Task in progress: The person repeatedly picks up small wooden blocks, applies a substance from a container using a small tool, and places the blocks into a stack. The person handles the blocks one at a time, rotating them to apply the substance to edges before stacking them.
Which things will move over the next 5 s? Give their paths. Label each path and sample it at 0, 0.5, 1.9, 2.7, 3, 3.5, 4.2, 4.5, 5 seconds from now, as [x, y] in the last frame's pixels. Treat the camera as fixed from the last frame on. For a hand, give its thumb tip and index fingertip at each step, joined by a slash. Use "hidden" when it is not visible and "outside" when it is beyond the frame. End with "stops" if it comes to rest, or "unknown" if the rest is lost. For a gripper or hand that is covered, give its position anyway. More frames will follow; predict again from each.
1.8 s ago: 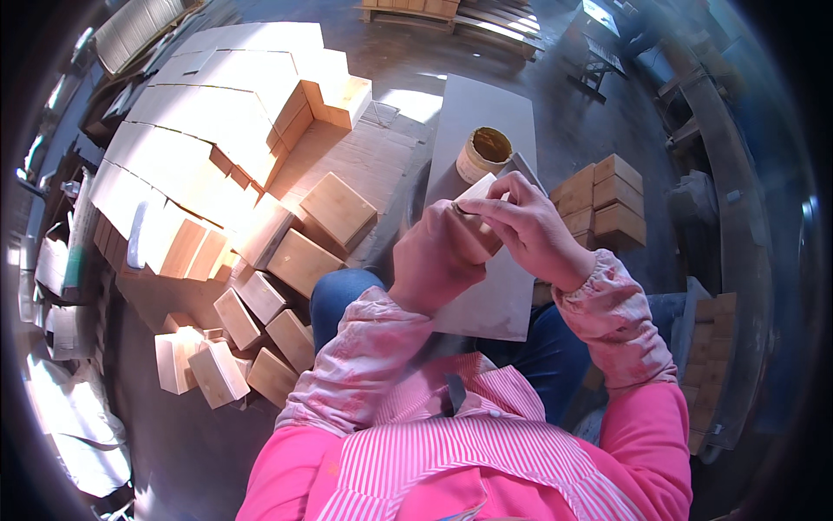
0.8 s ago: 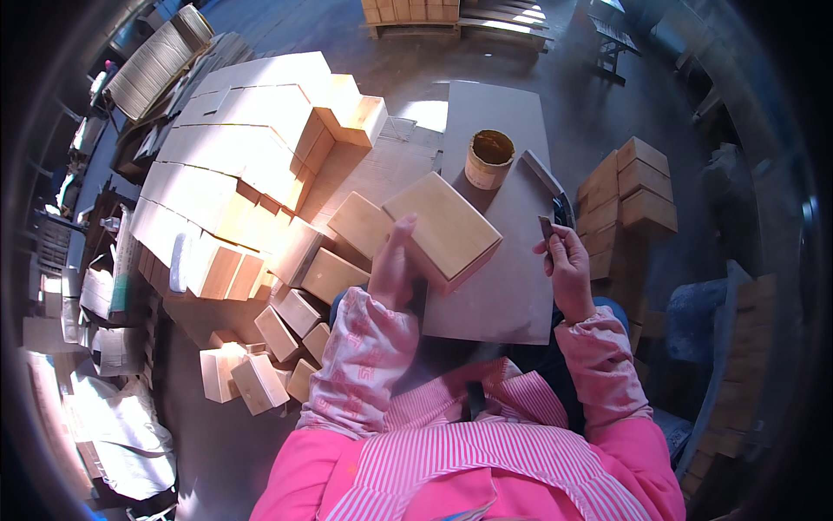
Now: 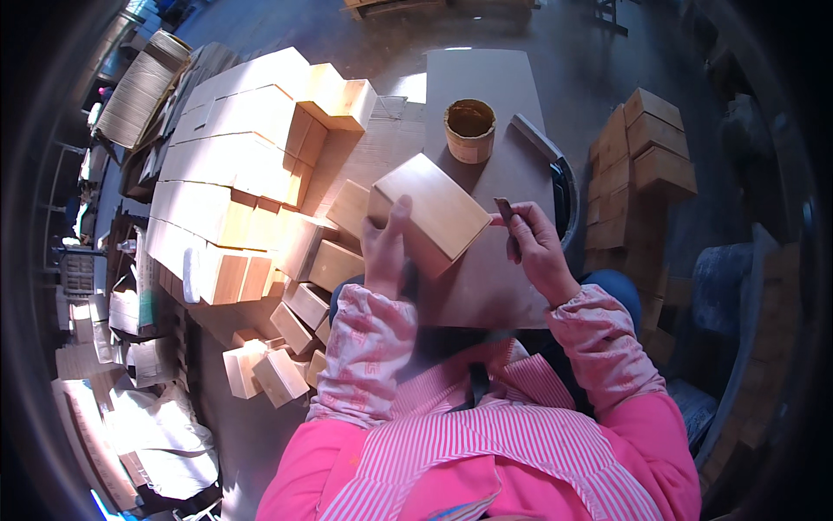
rectangular wooden block: [429, 214] [434, 213] [463, 244] [463, 243] [463, 242] [421, 215] [439, 216] [447, 223] [448, 227]
small flat metal scraper: [505, 212] [506, 212] [454, 192] [459, 190] [480, 180] [545, 181] [533, 192] [557, 225] [551, 197]
left hand: [403, 201]/[397, 205] [412, 191]/[407, 196] [444, 218]/[440, 215] [444, 218]/[441, 214] [441, 219]/[440, 217] [368, 202]/[427, 187] [387, 201]/[438, 193] [410, 201]/[473, 202] [411, 210]/[460, 210]
right hand: [514, 216]/[505, 216] [515, 217]/[507, 216] [478, 207]/[463, 190] [478, 199]/[467, 187] [498, 191]/[490, 177] [553, 190]/[546, 182] [518, 202]/[507, 193] [546, 224]/[522, 256] [559, 172]/[536, 171]

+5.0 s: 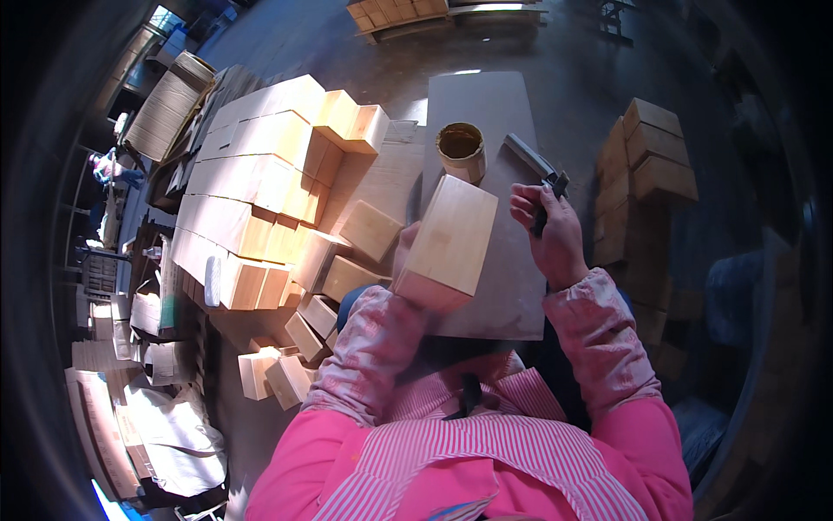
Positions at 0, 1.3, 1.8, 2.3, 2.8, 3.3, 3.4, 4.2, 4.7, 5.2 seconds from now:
rectangular wooden block: [448, 244] [475, 232] [511, 228] [515, 218] [472, 227] [213, 343] [206, 354] [251, 350] hidden hidden
left hand: [412, 227]/[461, 228] [445, 219]/[433, 184] [436, 169]/[434, 153] [478, 208]/[463, 182] [436, 239]/[416, 212] [214, 348]/[195, 354] [211, 353]/[183, 360] [249, 362]/[234, 357] [228, 286]/[216, 283] [248, 275]/[231, 265]
right hand: [549, 188]/[526, 188] [509, 214]/[486, 211] [538, 217]/[496, 216] [540, 214]/[502, 200] [539, 214]/[512, 209] [556, 219]/[529, 221] [558, 220]/[533, 222] [566, 227]/[546, 229] [564, 235]/[546, 235] [555, 242]/[537, 240]

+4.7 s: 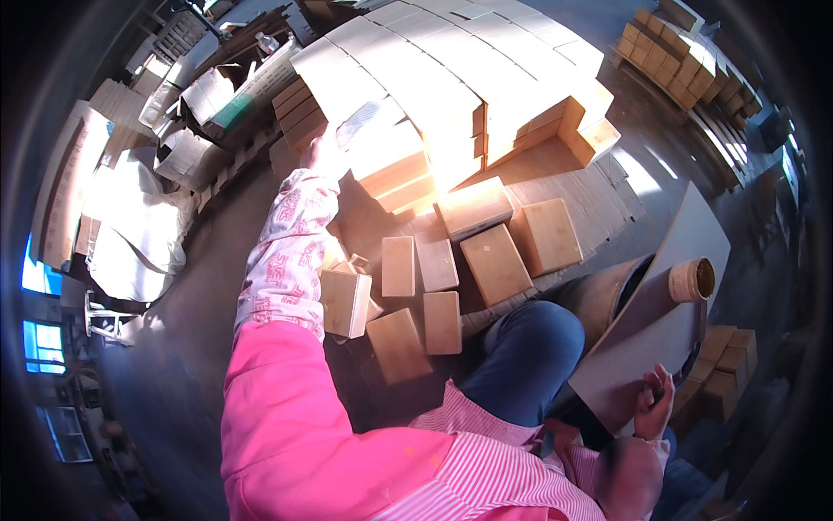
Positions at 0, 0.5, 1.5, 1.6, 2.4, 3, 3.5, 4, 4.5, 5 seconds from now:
rectangular wooden block: [387, 154] [390, 158] [614, 250] [630, 274] [659, 341] stops
small flat metal scraper: hidden hidden [666, 337] [665, 340] [666, 364] [668, 366] [669, 366] [680, 377] [665, 357] [668, 360]
left hand: [350, 143]/[335, 128] [388, 154]/[377, 127] [566, 189]/[565, 186] [586, 211]/[586, 211] [656, 297]/[642, 311] [654, 302]/[636, 314] [666, 314]/[651, 304] [661, 317]/[645, 298] [665, 317]/[655, 314] [659, 318]/[645, 302]
right hand: [669, 378]/[659, 367] [665, 380]/[656, 367] [657, 347]/[651, 336] [659, 345]/[651, 334] [666, 359]/[649, 362] [667, 364]/[651, 366] [668, 365]/[652, 367] [672, 396]/[682, 376] [665, 392]/[669, 359] [669, 386]/[671, 361]

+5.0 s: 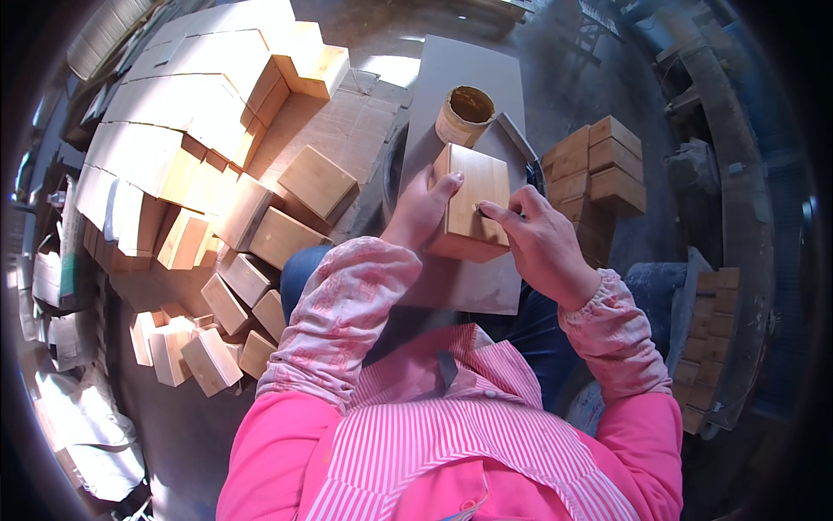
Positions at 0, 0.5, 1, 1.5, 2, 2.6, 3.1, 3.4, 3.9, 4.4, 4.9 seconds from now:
small flat metal scraper: [483, 210] [472, 194] [494, 205] [518, 189] [491, 187] [493, 186] [512, 170] [505, 135] [474, 116] [519, 156] [478, 116]
right hand: [511, 232]/[485, 208] [497, 220]/[475, 197] [497, 220]/[474, 197] [527, 202]/[518, 188] [513, 203]/[497, 188] [513, 196]/[501, 187] [527, 180]/[516, 172] [515, 141]/[510, 138] [475, 109]/[483, 115] [534, 156]/[538, 159] [481, 113]/[486, 113]

